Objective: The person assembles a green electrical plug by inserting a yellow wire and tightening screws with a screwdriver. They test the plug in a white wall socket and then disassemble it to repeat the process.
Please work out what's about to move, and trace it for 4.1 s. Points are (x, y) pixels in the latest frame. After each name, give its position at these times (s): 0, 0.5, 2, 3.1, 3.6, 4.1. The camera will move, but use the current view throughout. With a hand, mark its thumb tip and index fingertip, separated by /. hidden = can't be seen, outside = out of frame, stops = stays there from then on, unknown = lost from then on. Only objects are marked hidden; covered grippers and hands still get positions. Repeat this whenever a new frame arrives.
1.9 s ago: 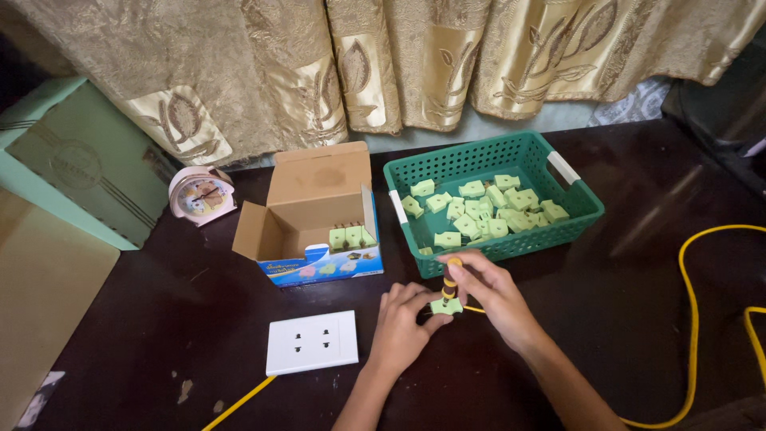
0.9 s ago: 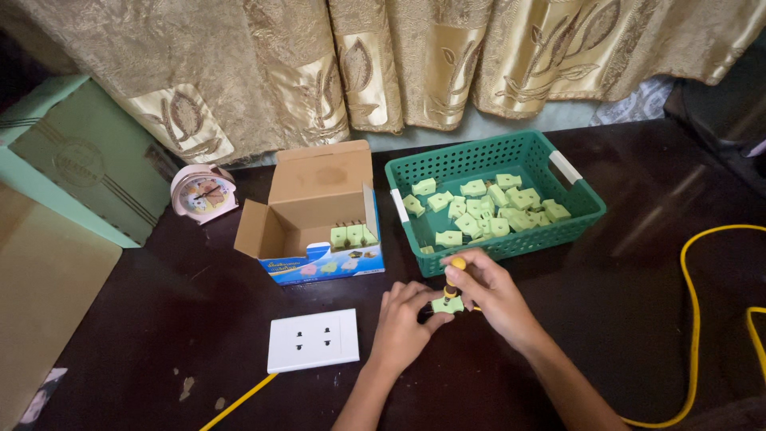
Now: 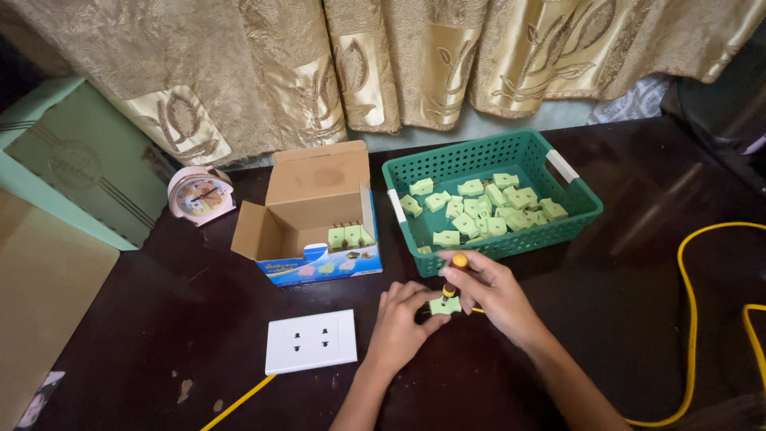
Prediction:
yellow and brown screwdriver: (452, 280) (458, 276) (465, 276) (494, 281) (494, 282) (489, 289)
green plug cover half: (445, 305) (445, 304) (444, 323) (446, 323) (442, 307) (442, 307)
green plug base half: (445, 310) (445, 309) (443, 329) stops
left hand: (448, 320)/(442, 295) (446, 318)/(441, 294) (452, 340)/(435, 301) (455, 342)/(440, 314) (443, 312)/(443, 310) (444, 306)/(436, 300)
right hand: (447, 274)/(436, 257) (453, 265)/(453, 261) (464, 259)/(474, 260) (502, 289)/(493, 275) (492, 291)/(493, 286) (475, 304)/(484, 296)

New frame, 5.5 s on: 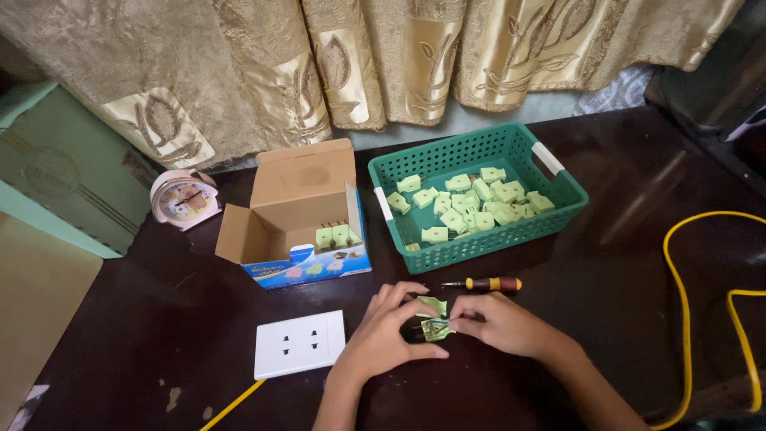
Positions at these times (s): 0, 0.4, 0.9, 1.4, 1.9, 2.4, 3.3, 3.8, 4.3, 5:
yellow and brown screwdriver: (485, 284) (485, 284) (485, 284) (485, 284) (485, 284) (485, 284) (485, 284) (485, 284) (485, 284) (467, 282)
brass plug prong: hidden hidden hidden hidden (425, 313) (392, 305) hidden hidden hidden hidden
brass plug prong: hidden hidden hidden hidden (439, 318) (430, 302) (426, 305) (425, 298) (409, 283) (406, 281)
left hand: (445, 359)/(438, 322) (442, 347)/(435, 321) (441, 348)/(430, 317) (423, 307)/(427, 309) (420, 307)/(428, 311) (366, 308)/(381, 306) (421, 305)/(424, 310) (422, 302)/(426, 303) (402, 287)/(407, 290) (399, 286)/(403, 272)
right hand: (450, 326)/(457, 330) (452, 325)/(456, 329) (459, 312)/(461, 321) (461, 307)/(462, 313) (449, 314)/(446, 317) (453, 302)/(456, 306) (448, 306)/(449, 312) (456, 304)/(453, 306) (502, 273)/(498, 255) (463, 289)/(469, 289)

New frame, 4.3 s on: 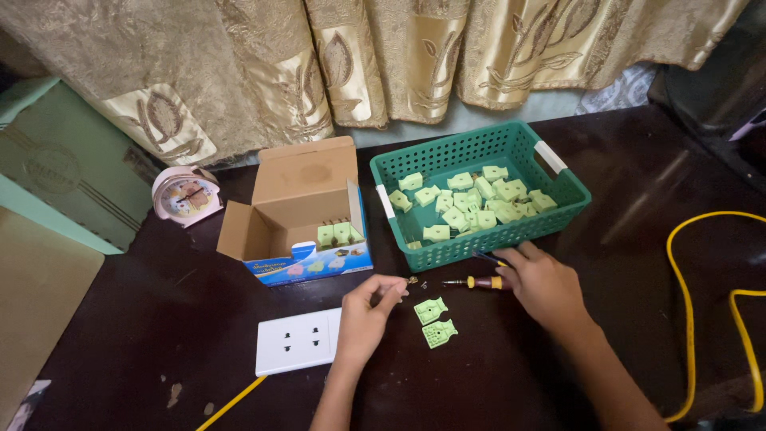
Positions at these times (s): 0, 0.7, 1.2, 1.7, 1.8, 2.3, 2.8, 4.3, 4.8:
yellow and brown screwdriver: (481, 283) (466, 280) (447, 293) (447, 291) (447, 289) (455, 293) (456, 290) (457, 292) (460, 297)
brass plug prong: (408, 281) (406, 279) (406, 275) (411, 278) (413, 278) (420, 285) stops
left hand: (402, 285)/(407, 288) (399, 284)/(403, 271) (398, 282)/(400, 275) (408, 288)/(410, 279) (412, 289)/(412, 281) (421, 297)/(422, 288) (420, 295)/(418, 288) (422, 295)/(422, 289) (424, 298)/(425, 291)
right hand: (501, 271)/(498, 253) (463, 288)/(469, 287) (435, 305)/(445, 294) (440, 300)/(443, 292) (443, 297)/(443, 289) (447, 307)/(460, 289) (447, 301)/(451, 292) (458, 282)/(440, 273) (444, 314)/(461, 295)

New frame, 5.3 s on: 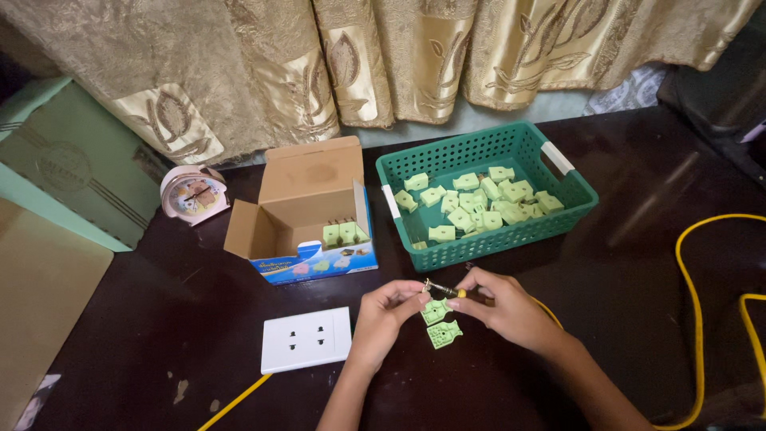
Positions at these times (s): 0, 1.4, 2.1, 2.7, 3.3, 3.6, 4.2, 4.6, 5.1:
brass plug prong: (426, 286) (428, 288) (427, 287) (427, 286) (426, 286) (426, 286) (423, 286) (419, 281) (435, 335)
left hand: (427, 297)/(427, 290) (430, 300)/(430, 293) (428, 298)/(429, 291) (428, 297)/(430, 292) (427, 298)/(429, 291) (425, 297)/(427, 291) (425, 296)/(429, 288) (420, 291)/(421, 285) (431, 338)/(431, 340)

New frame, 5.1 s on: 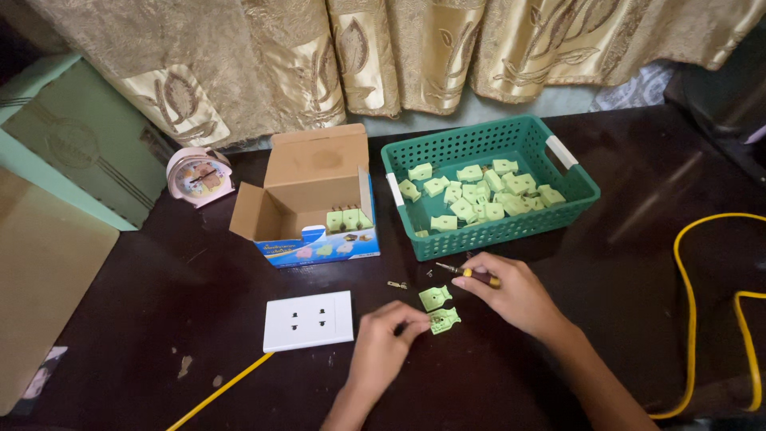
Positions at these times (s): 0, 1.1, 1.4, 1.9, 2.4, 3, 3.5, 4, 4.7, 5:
yellow and brown screwdriver: (470, 274) (457, 298) (457, 290) (460, 287) (461, 281) (464, 279) stops
brass plug prong: (397, 285) (397, 285) (399, 283) (401, 279) (420, 264) (425, 260) stops
left hand: (430, 324)/(429, 325) (417, 332)/(431, 325) (393, 301)/(402, 289) (393, 281)/(394, 276) (416, 268)/(419, 266) (424, 271)/(426, 263) stops
right hand: (457, 283)/(464, 278) (444, 312)/(459, 297) (445, 301)/(459, 291) (447, 298)/(459, 290) (448, 290)/(455, 285) (450, 288)/(460, 280) (453, 284)/(459, 276) stops

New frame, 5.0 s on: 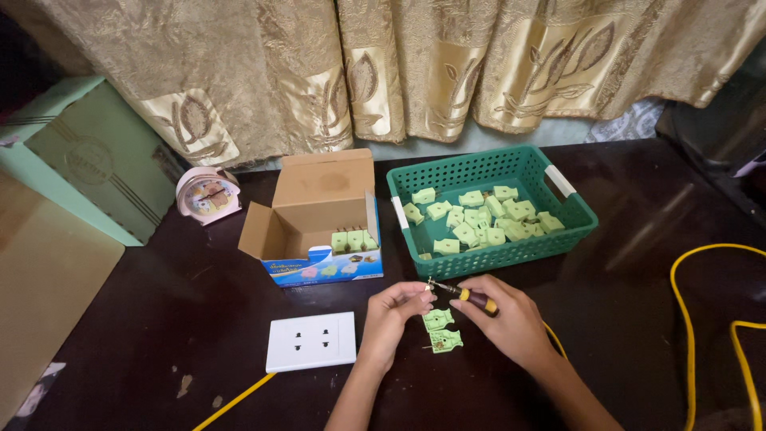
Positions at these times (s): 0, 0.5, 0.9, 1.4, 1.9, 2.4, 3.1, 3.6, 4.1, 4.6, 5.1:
right hand: (456, 307)/(462, 295) (462, 300)/(455, 283) (455, 309)/(470, 302) (463, 297)/(453, 285) (462, 300)/(459, 303) (455, 314)/(474, 304) (452, 319)/(472, 303) (465, 291)/(477, 320) (454, 316)/(471, 302) (462, 298)/(462, 310) (453, 316)/(470, 305)

